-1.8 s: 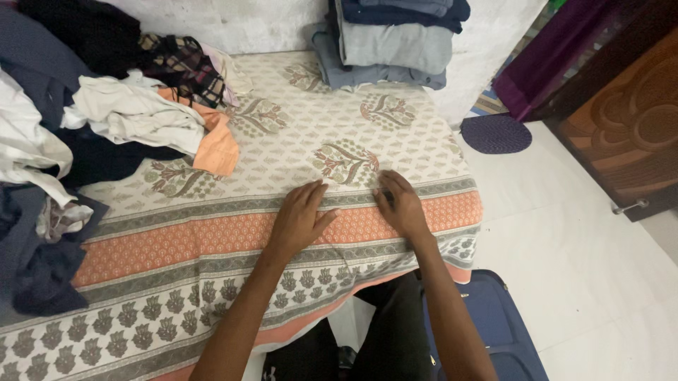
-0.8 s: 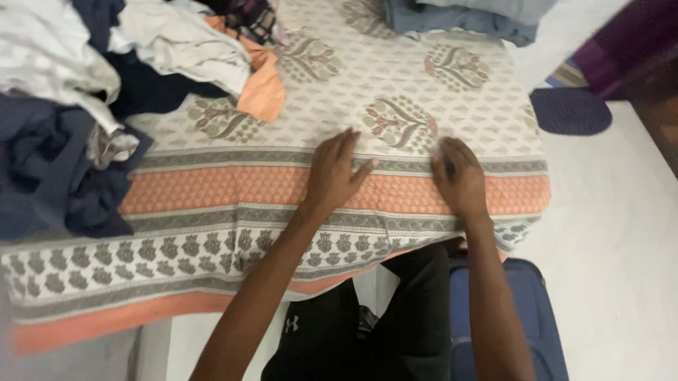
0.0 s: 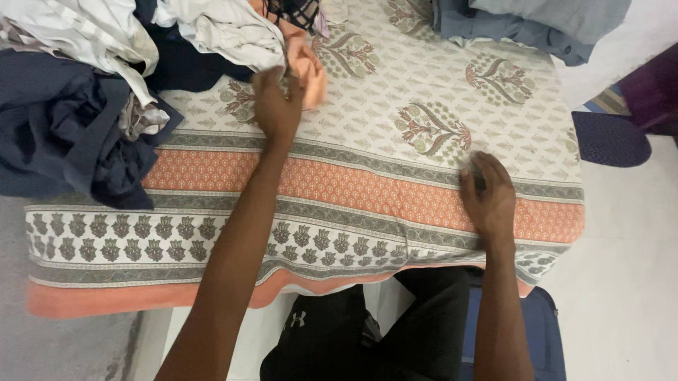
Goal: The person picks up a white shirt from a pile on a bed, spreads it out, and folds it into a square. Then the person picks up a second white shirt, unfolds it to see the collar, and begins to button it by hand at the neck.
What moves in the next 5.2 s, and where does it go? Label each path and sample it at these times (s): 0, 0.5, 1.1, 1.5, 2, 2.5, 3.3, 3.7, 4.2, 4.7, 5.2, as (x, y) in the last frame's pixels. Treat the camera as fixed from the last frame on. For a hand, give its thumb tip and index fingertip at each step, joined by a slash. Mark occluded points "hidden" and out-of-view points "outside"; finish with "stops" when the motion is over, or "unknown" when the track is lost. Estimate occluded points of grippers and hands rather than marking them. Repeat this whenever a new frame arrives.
white printed T-shirt: (231, 30) (252, 50) (351, 127) (335, 120) (374, 150) (387, 159) (386, 186) (444, 178) (466, 155) (552, 173) (494, 153)
left hand: (295, 78)/(283, 75) (322, 88)/(323, 85) (403, 210)/(402, 210) (385, 139)/(384, 142) (379, 139)/(367, 128) (391, 148)/(382, 151) (394, 156)/(388, 148) (441, 108)/(455, 91) outside outside outside
right hand: (465, 170)/(474, 158) (465, 170)/(473, 158) (466, 170)/(476, 158) (466, 171)/(476, 161) (468, 174)/(478, 163) (466, 175)/(474, 166) (440, 183)/(447, 176) (409, 170)/(409, 156) (511, 124)/(511, 102) (604, 139)/(620, 113) (611, 140)/(610, 131)

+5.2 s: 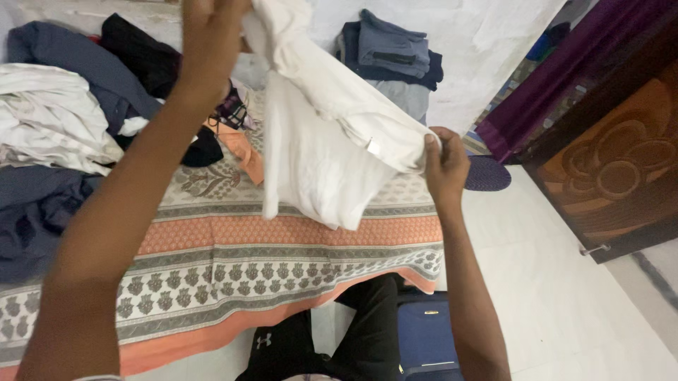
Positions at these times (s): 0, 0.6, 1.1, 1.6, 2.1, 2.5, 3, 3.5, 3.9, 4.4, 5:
white printed T-shirt: (328, 132) (325, 224) (323, 232) (329, 236) (333, 183) (365, 133) (394, 152) (384, 215) (352, 222) stops
left hand: outside/(245, 3) (241, 156)/(243, 157) (271, 193)/(266, 179) (288, 206)/(289, 200) (274, 109)/(271, 109) unknown
right hand: (431, 137)/(430, 133) (404, 190)/(401, 185) (379, 216)/(380, 203) (400, 211)/(400, 205) (444, 156)/(446, 159) (521, 89)/(519, 93) (616, 138)/(598, 141) (578, 180)/(584, 187) (434, 155)/(441, 157) (415, 172)/(420, 169) (436, 178)/(440, 177)

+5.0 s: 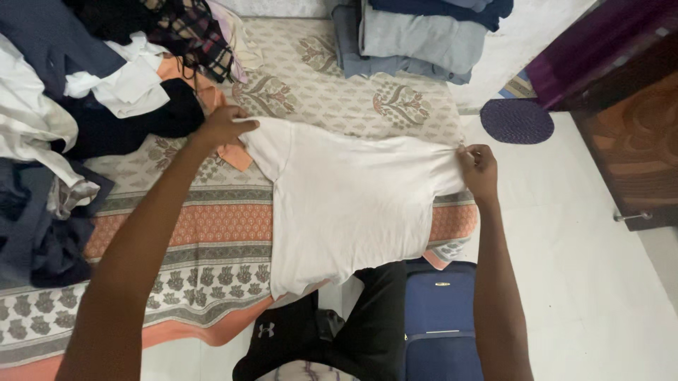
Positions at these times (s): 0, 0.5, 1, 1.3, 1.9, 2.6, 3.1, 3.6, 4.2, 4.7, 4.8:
white printed T-shirt: (352, 201) (352, 207) (348, 214) (350, 204) (355, 210) (352, 219) (350, 237) (352, 277) (352, 285) (352, 241) (357, 234)
left hand: (257, 126)/(251, 125) (254, 135)/(239, 137) (317, 141)/(312, 145) (277, 207)/(277, 209) (287, 302)/(271, 293) (296, 295)/(274, 283) (269, 324)/(264, 326) outside/(240, 366) outside/(248, 366) (259, 253)/(264, 221) (267, 219)/(272, 192)
right hand: (459, 152)/(464, 150) (456, 167)/(457, 164) (402, 169)/(412, 152) (431, 226)/(438, 218) (404, 280)/(404, 276) (439, 321)/(436, 319) (452, 333)/(455, 329) outside/(503, 372) outside/(526, 361) (521, 255)/(509, 240) (508, 231)/(495, 217)

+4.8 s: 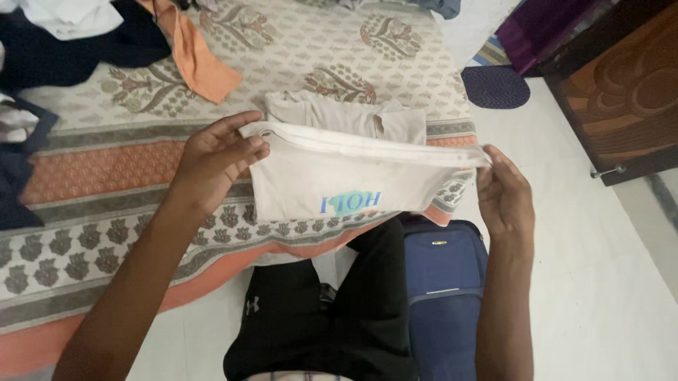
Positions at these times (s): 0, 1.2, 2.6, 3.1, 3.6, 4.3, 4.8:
white printed T-shirt: (350, 164) (349, 150) (350, 148) (346, 145) (345, 144) (343, 144) (337, 149)
left hand: (254, 141)/(258, 117) (280, 111)/(269, 79) (301, 109)/(295, 100) (313, 124)/(308, 96) (311, 124)/(305, 96) (316, 137)/(315, 114) (353, 130)/(354, 101)
right hand: (498, 159)/(485, 148) (420, 119)/(436, 96) (424, 103)/(424, 102) (399, 111)/(400, 91) (399, 118)/(403, 115) (400, 115)/(401, 95) (398, 113)/(400, 106)

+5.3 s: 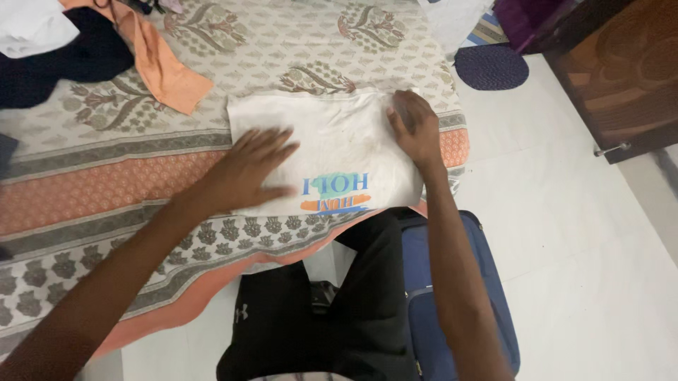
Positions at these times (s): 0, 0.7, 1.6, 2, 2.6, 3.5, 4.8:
white printed T-shirt: (326, 151) (329, 159) (336, 198) (322, 202) (320, 171) (314, 165) (378, 163)
left hand: (293, 192)/(295, 145) (245, 234)/(251, 205) (164, 165)/(169, 159) (185, 126)/(191, 125) (214, 117)/(217, 115) (223, 118)/(219, 111) (397, 82)/(390, 81)
right hand: (389, 117)/(395, 102) (403, 214)/(399, 174) (507, 174)/(493, 166) (451, 134)/(445, 131) (406, 106)/(414, 109) (249, 239)/(233, 203) (426, 195)/(420, 179)

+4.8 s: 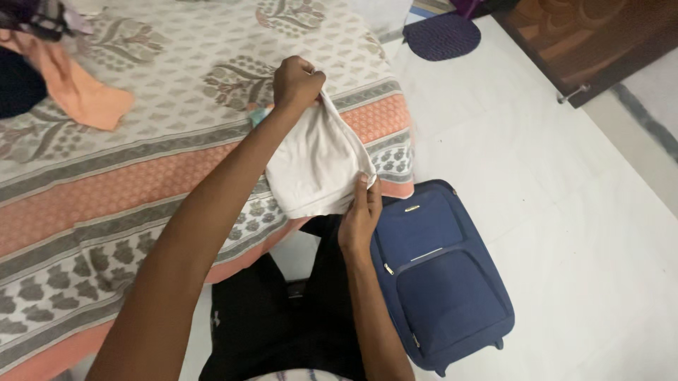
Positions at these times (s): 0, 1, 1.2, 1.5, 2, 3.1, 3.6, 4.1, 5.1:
white printed T-shirt: (316, 159) (304, 150) (303, 152) (306, 162) (291, 225) (260, 201) (253, 210) (249, 178) (252, 179)
left hand: (319, 75)/(313, 76) (282, 213)/(267, 199) (291, 216)/(275, 206) (294, 209)/(292, 212) (212, 192)/(226, 201) (228, 260)/(225, 248) (223, 259)/(228, 237) (212, 196)/(208, 171) (196, 173)/(196, 185)
right hand: (364, 180)/(357, 166) (349, 172)/(354, 167) (345, 169)/(348, 167) (346, 180)/(346, 173) (368, 156)/(351, 155) (316, 218)/(315, 206) (312, 216)/(314, 191) (285, 172)/(284, 157) (292, 148)/(308, 156)

